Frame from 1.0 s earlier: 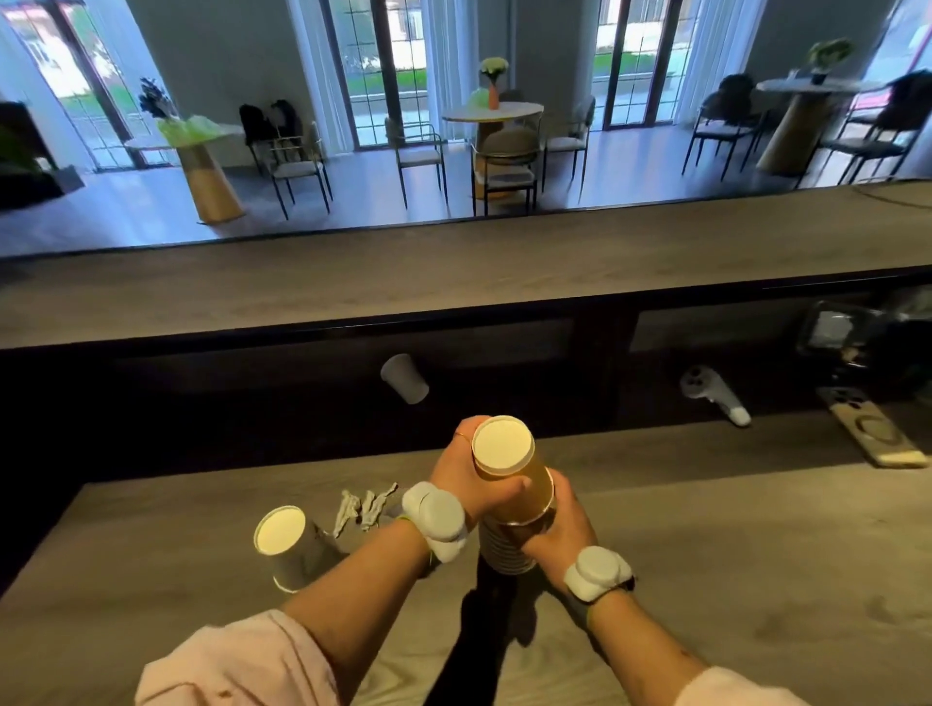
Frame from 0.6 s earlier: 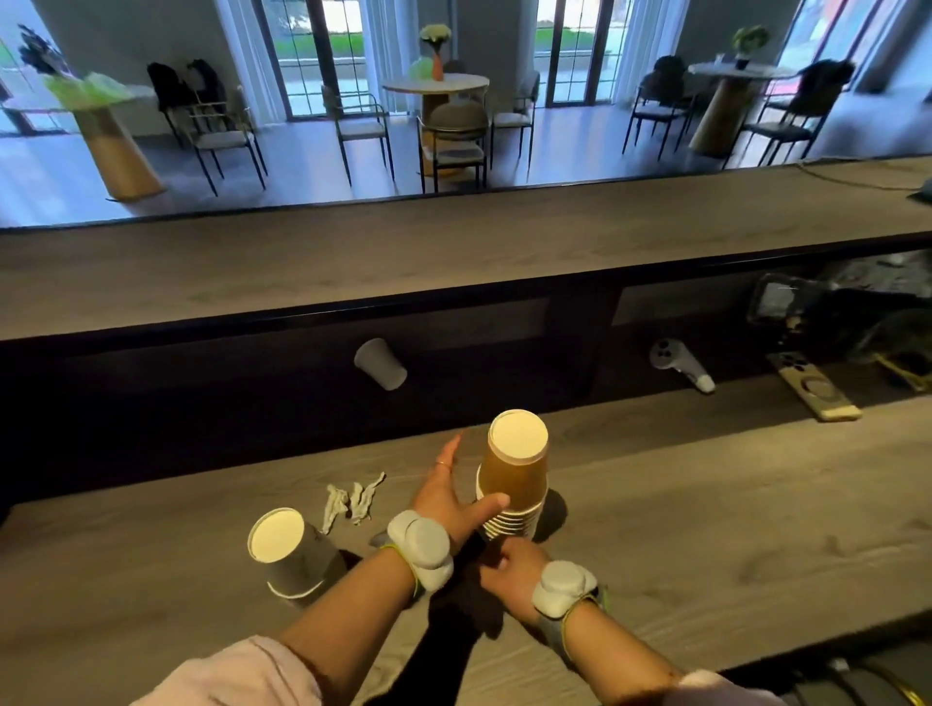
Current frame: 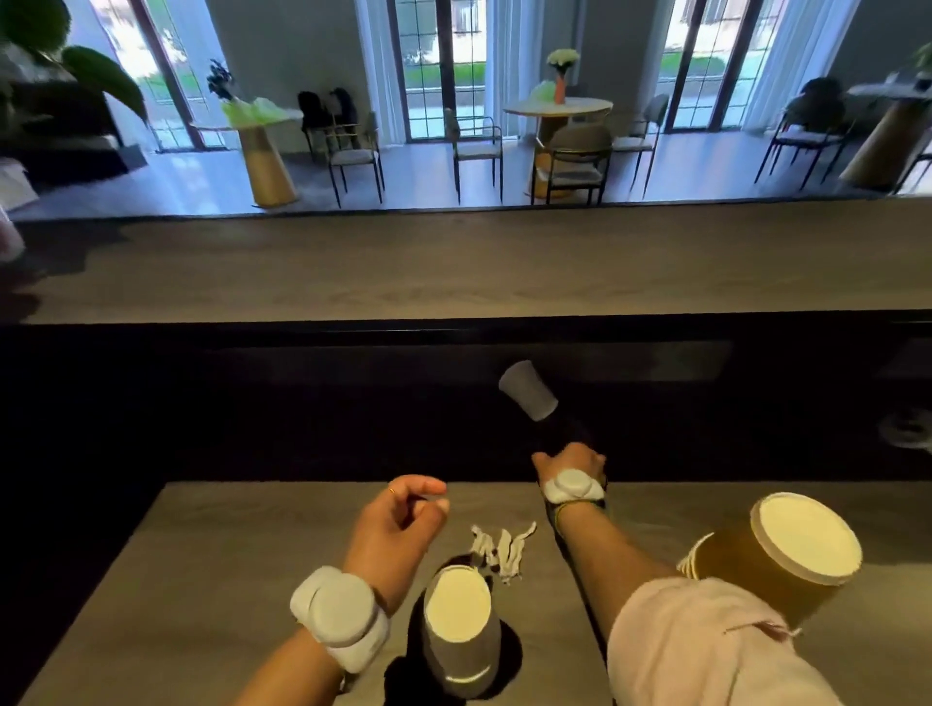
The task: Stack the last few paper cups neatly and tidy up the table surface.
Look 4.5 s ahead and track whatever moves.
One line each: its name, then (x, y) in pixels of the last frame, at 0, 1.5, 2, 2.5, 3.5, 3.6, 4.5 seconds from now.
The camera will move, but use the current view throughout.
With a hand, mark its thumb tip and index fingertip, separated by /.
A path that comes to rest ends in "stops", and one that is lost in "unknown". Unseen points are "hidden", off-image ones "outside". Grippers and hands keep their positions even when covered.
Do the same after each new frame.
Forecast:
brown paper cup: (786, 556) (786, 556) (786, 556) (746, 542) (801, 512) (845, 459) (619, 17)
stack of brown paper cups: (728, 568) (728, 568) (728, 568) (709, 584) (742, 570) (771, 526) (562, 184)
white paper cup: (527, 390) (463, 609) (509, 611) (556, 589) (562, 564) stops
stack of white paper cups: (462, 632) (455, 669) (503, 642) (555, 616) (554, 590) stops
left hand: (442, 502)/(447, 495) (473, 670)/(444, 561) (538, 692)/(503, 580) (591, 660)/(540, 558) (699, 598)/(729, 626) (719, 552)/(757, 581) (502, 242)/(508, 264)
right hand: (538, 450)/(566, 446) (444, 654)/(486, 516) (678, 649)/(754, 657) (661, 614)/(728, 567) (705, 614)/(735, 540) (725, 573)/(755, 498) (516, 216)/(561, 172)

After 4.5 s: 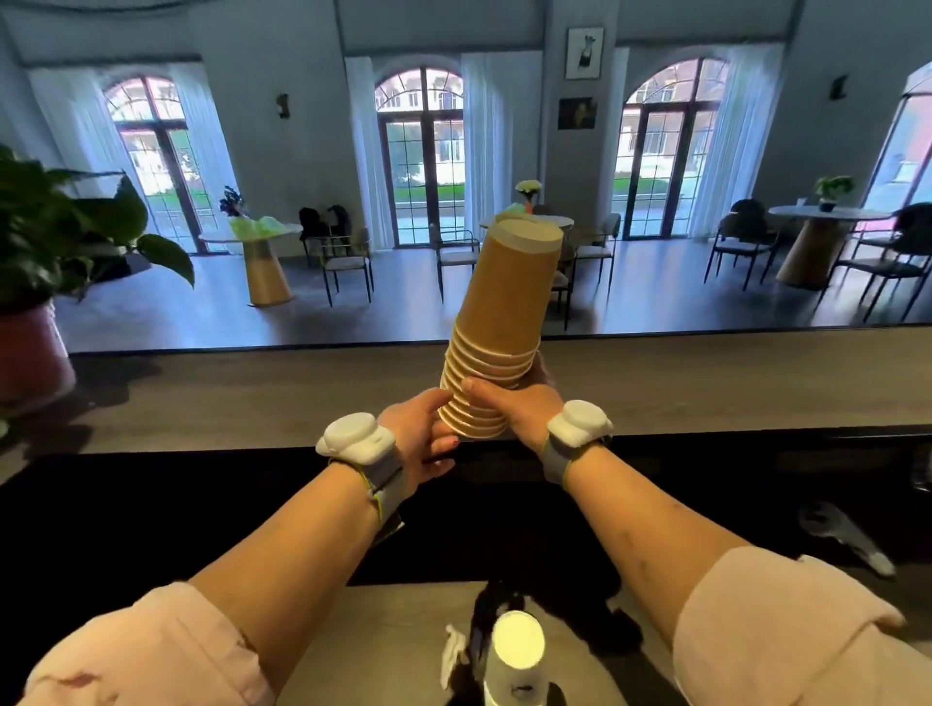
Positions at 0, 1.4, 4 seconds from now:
brown paper cup: (511, 284) (339, 289) (339, 289)
stack of brown paper cups: (489, 364) (350, 354) (350, 354)
white paper cup: (517, 655) (517, 655) (441, 312)
stack of white paper cups: (515, 681) (515, 681) (442, 359)
left hand: (454, 396)/(458, 411) (410, 468)/(414, 461) (418, 378)/(423, 384)
right hand: (460, 385)/(495, 343) (448, 390)/(447, 394) (432, 377)/(466, 351)

